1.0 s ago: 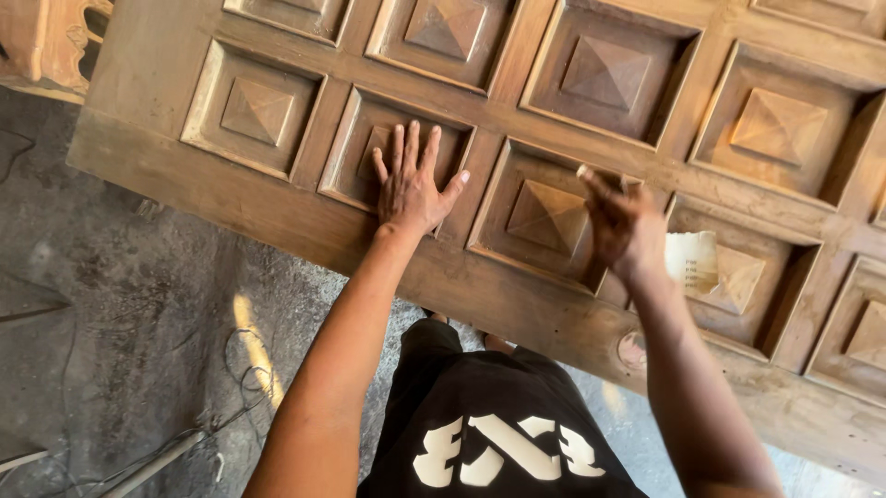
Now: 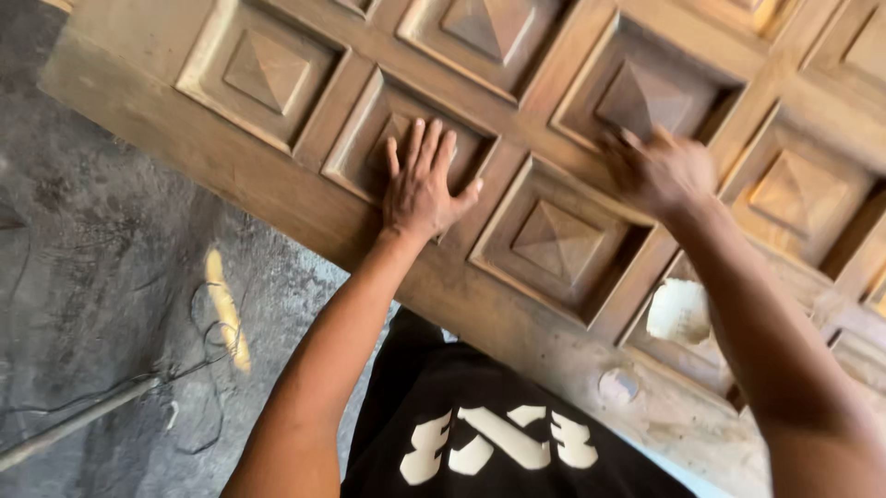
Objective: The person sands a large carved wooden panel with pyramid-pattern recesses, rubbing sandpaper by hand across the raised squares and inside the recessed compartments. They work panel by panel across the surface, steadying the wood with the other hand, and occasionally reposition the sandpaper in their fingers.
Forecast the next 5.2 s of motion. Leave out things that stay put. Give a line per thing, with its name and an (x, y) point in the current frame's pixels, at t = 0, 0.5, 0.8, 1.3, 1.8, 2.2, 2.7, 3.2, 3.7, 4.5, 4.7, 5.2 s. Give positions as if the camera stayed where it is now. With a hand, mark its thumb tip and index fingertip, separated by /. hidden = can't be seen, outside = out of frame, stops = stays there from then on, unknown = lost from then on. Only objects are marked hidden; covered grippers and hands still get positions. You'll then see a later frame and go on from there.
small folded piece of sandpaper: (613, 141) (600, 124) (583, 113) (592, 124) (631, 147) (630, 118) (628, 79) (627, 39) (674, 68) (699, 84) (622, 38) (649, 51)
right hand: (613, 159)/(619, 157) (611, 150)/(632, 146) (588, 136)/(609, 133) (595, 151)/(605, 141) (609, 158)/(610, 139) (591, 89)/(610, 72) (594, 101)/(610, 86) (618, 68)/(622, 76) (650, 72)/(646, 52) (666, 70)/(680, 75) (634, 58)/(648, 67) (643, 68)/(651, 77)

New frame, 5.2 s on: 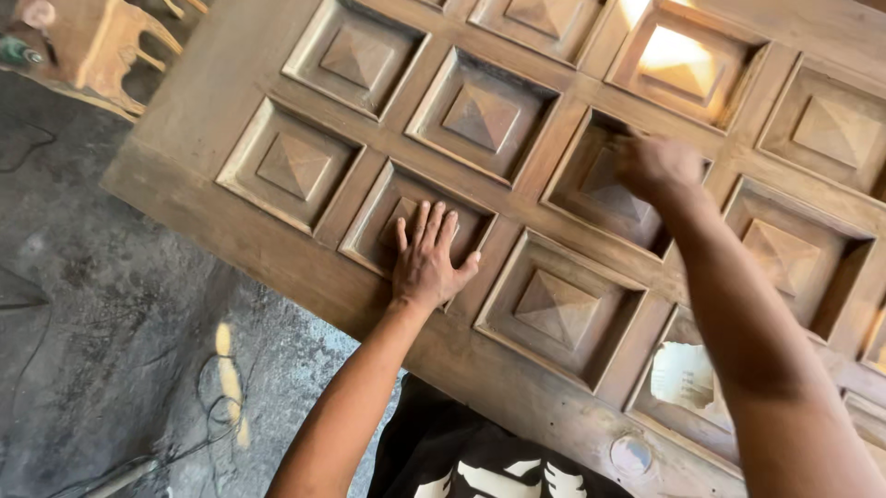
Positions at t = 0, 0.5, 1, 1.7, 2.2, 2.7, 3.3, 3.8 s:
small folded piece of sandpaper: (623, 137) (683, 169) (672, 170) (591, 125) (628, 141) (672, 169) (629, 148) (603, 130)
right hand: (619, 151)/(628, 158) (656, 162)/(662, 163) (674, 176)/(682, 185) (598, 139)/(607, 139) (627, 153)/(634, 169) (653, 165)/(665, 152) (614, 157)/(622, 167) (602, 145)/(631, 158)

